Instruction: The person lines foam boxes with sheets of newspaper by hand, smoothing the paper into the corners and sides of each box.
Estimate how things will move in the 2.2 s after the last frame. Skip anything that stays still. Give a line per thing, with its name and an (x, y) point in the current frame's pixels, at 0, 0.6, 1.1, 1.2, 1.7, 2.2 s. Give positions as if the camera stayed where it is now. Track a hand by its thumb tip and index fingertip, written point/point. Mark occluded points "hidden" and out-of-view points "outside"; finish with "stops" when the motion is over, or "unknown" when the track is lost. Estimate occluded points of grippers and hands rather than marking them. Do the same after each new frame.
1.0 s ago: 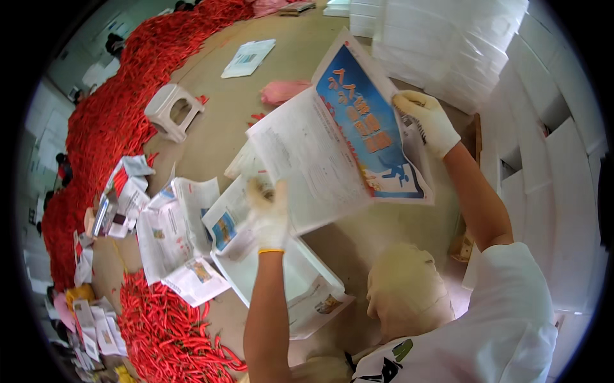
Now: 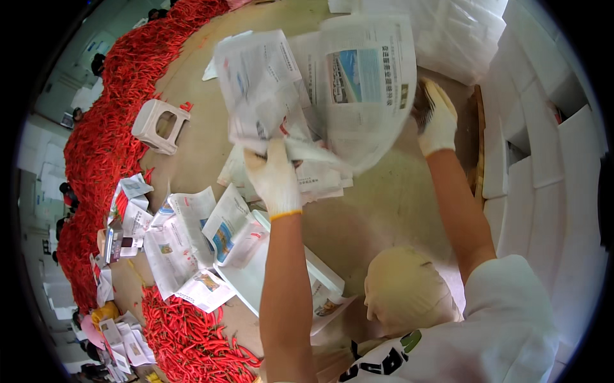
newspaper with blue advertisement: (312, 96) (291, 172) (267, 188) (265, 189) (271, 200) (271, 200)
left hand: (281, 137)/(274, 132) (260, 208)/(260, 198) (225, 229)/(235, 209) (225, 233)/(236, 213) (239, 240)/(242, 222) (218, 245)/(223, 228)
right hand: (428, 86)/(421, 83) (334, 203)/(326, 187) (305, 256)/(293, 221) (308, 248)/(296, 220) (292, 259)/(288, 224) (367, 175)/(364, 174)

